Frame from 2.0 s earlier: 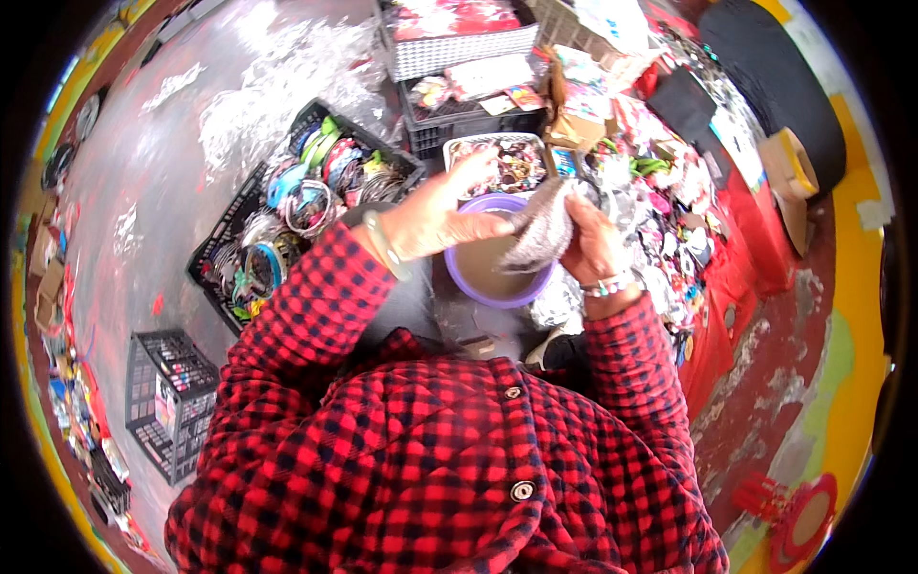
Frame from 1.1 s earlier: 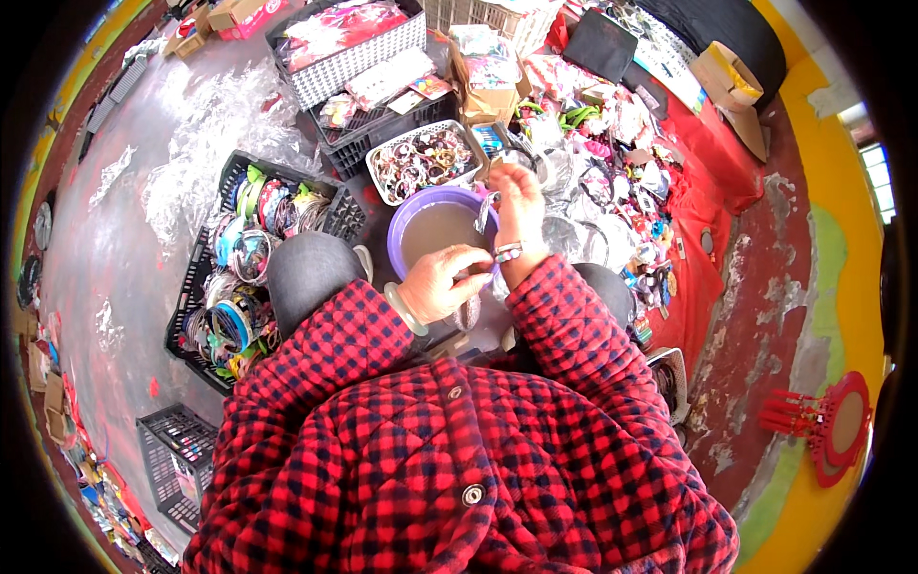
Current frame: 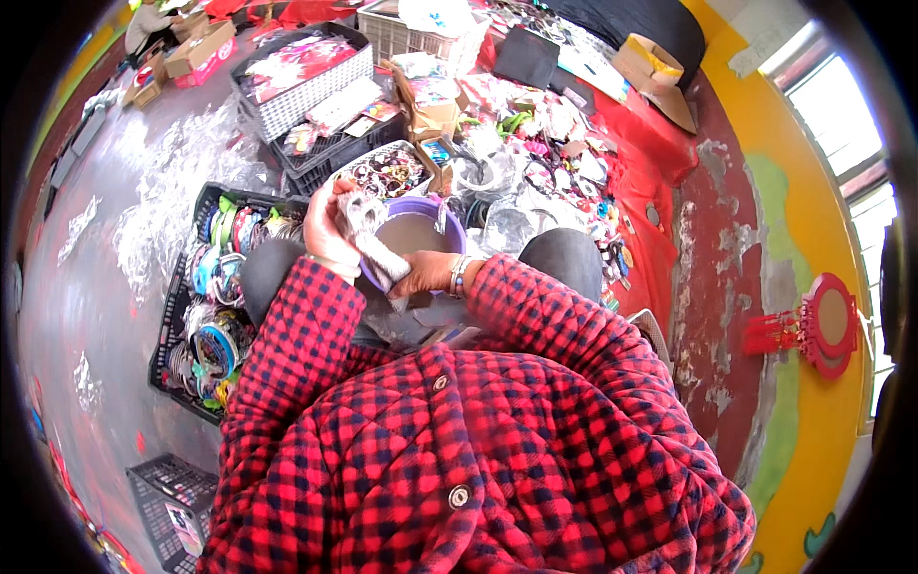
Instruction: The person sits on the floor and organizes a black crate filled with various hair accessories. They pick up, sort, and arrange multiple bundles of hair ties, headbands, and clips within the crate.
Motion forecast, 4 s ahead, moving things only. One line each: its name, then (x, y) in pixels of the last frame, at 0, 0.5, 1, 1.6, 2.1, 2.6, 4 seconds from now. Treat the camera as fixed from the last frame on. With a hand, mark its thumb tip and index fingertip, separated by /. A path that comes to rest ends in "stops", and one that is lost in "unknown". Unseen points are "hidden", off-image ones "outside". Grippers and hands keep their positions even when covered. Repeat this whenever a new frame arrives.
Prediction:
grey-pink cloth: (370, 237) (373, 199) (307, 200) (382, 139) (426, 223) (415, 249) hidden
bright blue headband: (219, 344) (219, 344) (219, 344) (219, 344) (219, 344) (219, 344) (222, 370)
left hand: (323, 186)/(345, 185) (361, 196)/(372, 177) (308, 206)/(291, 190) (293, 260)/(293, 242) (235, 289)/(236, 280) (182, 454)/(202, 449) (184, 419)/(191, 411)
right hand: (393, 297)/(394, 289) (384, 203)/(381, 198) (331, 209)/(332, 189) (380, 130)/(375, 143) (427, 216)/(424, 211) (318, 187)/(312, 188) (226, 350)/(216, 358)

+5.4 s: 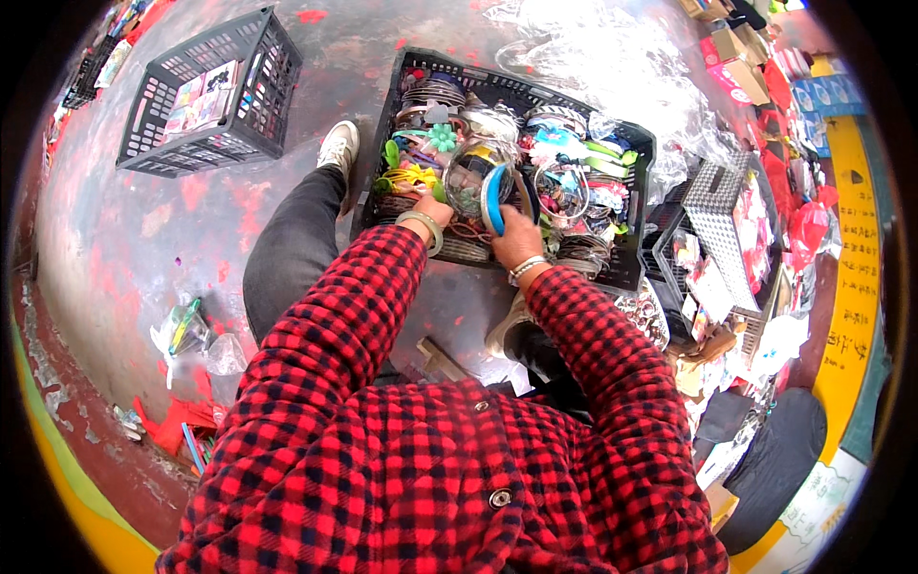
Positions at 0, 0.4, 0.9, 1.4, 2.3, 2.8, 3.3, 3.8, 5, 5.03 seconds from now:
black crate of hair accessories: (505, 172) (505, 172) (505, 172) (505, 172) (498, 185) (490, 204) stops
bright blue headband: (492, 199) (476, 184) (478, 181) (573, 125) (626, 199) (637, 208) (667, 204) (567, 175) (407, 189) (407, 190)
left hand: (448, 214)/(445, 213) (459, 206)/(464, 202) (455, 196)/(460, 195) (504, 223)/(502, 214) (450, 289)/(448, 286) (449, 326)/(447, 318) (452, 305)/(454, 294) (484, 216)/(485, 167) (363, 209)/(365, 199) (363, 208)/(364, 199)
right hand: (498, 232)/(502, 212) (476, 221)/(480, 203) (474, 227)/(482, 198) (555, 172)/(575, 143) (627, 229)/(636, 220) (645, 246)/(648, 230) (671, 225)/(672, 217) (609, 210)/(600, 183) (447, 204)/(449, 197) (448, 205)/(449, 197)

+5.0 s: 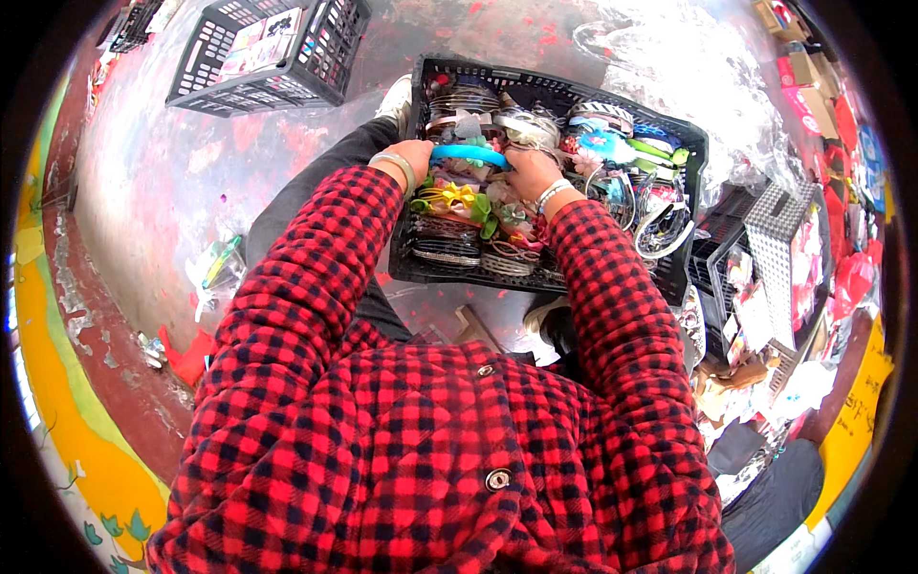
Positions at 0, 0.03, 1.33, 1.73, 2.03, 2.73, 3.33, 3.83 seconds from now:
bright blue headband: (469, 152) (469, 152) (478, 124) (473, 122) (472, 127) (476, 129) (473, 129) (469, 139)
left hand: (420, 165)/(423, 155) (420, 164)/(423, 156) (427, 127)/(426, 119) (425, 123)/(427, 116) (430, 125)/(427, 119) (443, 134)/(436, 125) (446, 138)/(437, 118) (447, 153)/(433, 128)
right hand: (509, 173)/(511, 166) (509, 174)/(511, 166) (523, 138)/(523, 133) (516, 137)/(513, 133) (505, 146)/(510, 141) (493, 151)/(500, 141) (487, 156)/(505, 132) (484, 165)/(499, 139)

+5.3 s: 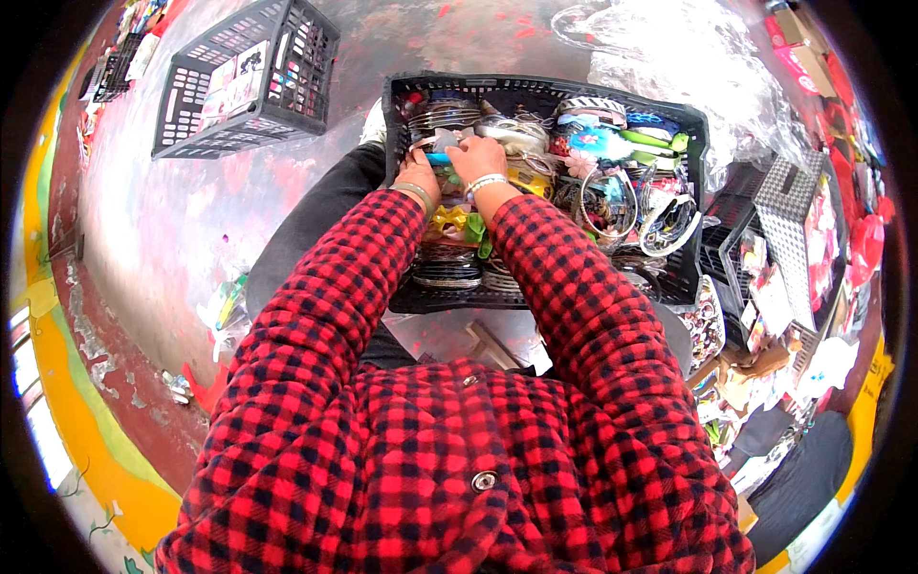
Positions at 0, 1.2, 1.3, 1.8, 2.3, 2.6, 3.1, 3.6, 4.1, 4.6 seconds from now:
white headband: (670, 230) (670, 230) (670, 230) (668, 222) (659, 198) (677, 200) (504, 174) (455, 179) (450, 182) (449, 187)
left hand: (437, 184)/(414, 149) (444, 176)/(407, 140) (437, 167)/(408, 135) (442, 151)/(436, 113) (453, 143)/(459, 125) (465, 167)/(472, 139) (459, 191)/(460, 185) (408, 189)/(408, 184) stops
right hand: (453, 152)/(465, 152) (494, 154)/(493, 155) (532, 153)/(527, 153) (635, 247)/(645, 249) (651, 228)/(659, 230) (683, 223)/(677, 215) (548, 214)/(543, 189) (501, 201)/(507, 193) (499, 198)/(501, 192) (494, 203)/(497, 201)

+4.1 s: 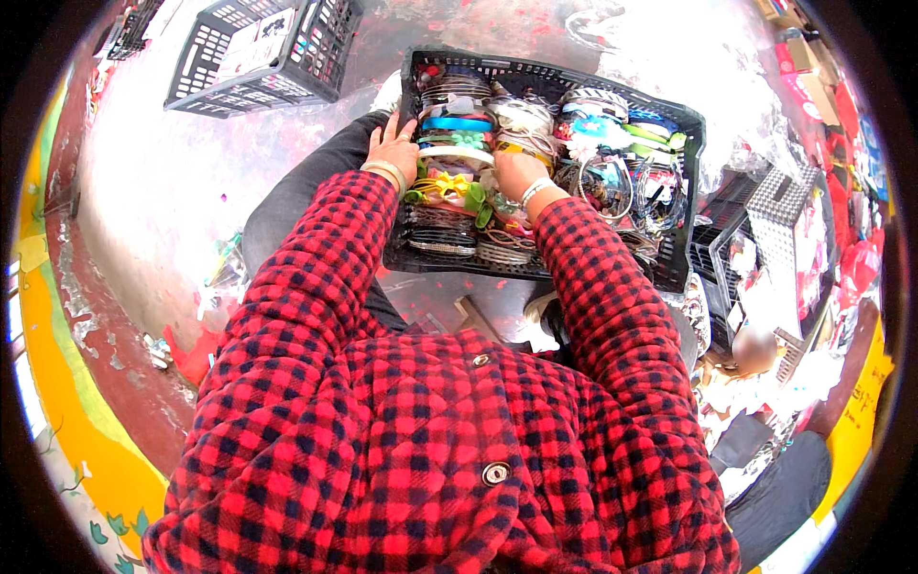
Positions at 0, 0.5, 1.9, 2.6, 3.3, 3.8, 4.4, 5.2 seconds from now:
white headband: (456, 152) (455, 157) (450, 169) (454, 173) hidden hidden hidden (448, 176)
bunch of thin dark headbands: hidden hidden hidden hidden (652, 189) (636, 247) (605, 200) (469, 204)
left hand: (409, 160)/(412, 156) (412, 160)/(414, 154) (419, 165)/(416, 161) (435, 177)/(428, 177) (453, 160)/(448, 160) (483, 192)/(474, 185) (517, 189)/(522, 167) (427, 207)/(434, 194)
right hand: (501, 173)/(504, 168) (496, 177)/(498, 178) (476, 188)/(479, 186) (476, 186)/(478, 187) (630, 193)/(630, 197) (645, 256)/(656, 258) (619, 227)/(623, 206) (505, 233)/(511, 224)

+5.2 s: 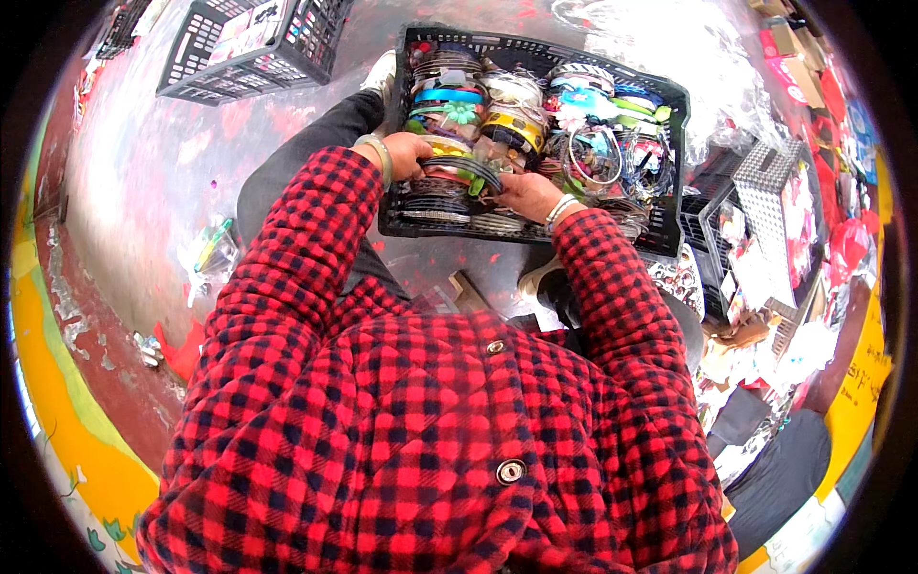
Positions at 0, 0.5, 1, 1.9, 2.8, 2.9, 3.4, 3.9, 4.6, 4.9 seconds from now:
bunch of thin dark headbands: (462, 169) (444, 182) (441, 184) (439, 187) (443, 192) (443, 193) (441, 195) (441, 193) hidden hidden
left hand: (420, 175)/(427, 162) (401, 180)/(408, 176) (401, 172)/(401, 172) (404, 171)/(402, 169) (406, 186)/(403, 179) (408, 183)/(408, 174) (434, 193)/(426, 173) (431, 200)/(423, 176) (509, 191)/(487, 179) (491, 180)/(475, 171)
right hand: (498, 198)/(504, 190) (483, 198)/(487, 190) (478, 197)/(478, 192) (477, 197)/(474, 193) (478, 199)/(477, 200) (477, 199)/(477, 199) (453, 219)/(459, 203) (450, 221)/(459, 206) (627, 178)/(633, 182) (647, 178)/(649, 183)

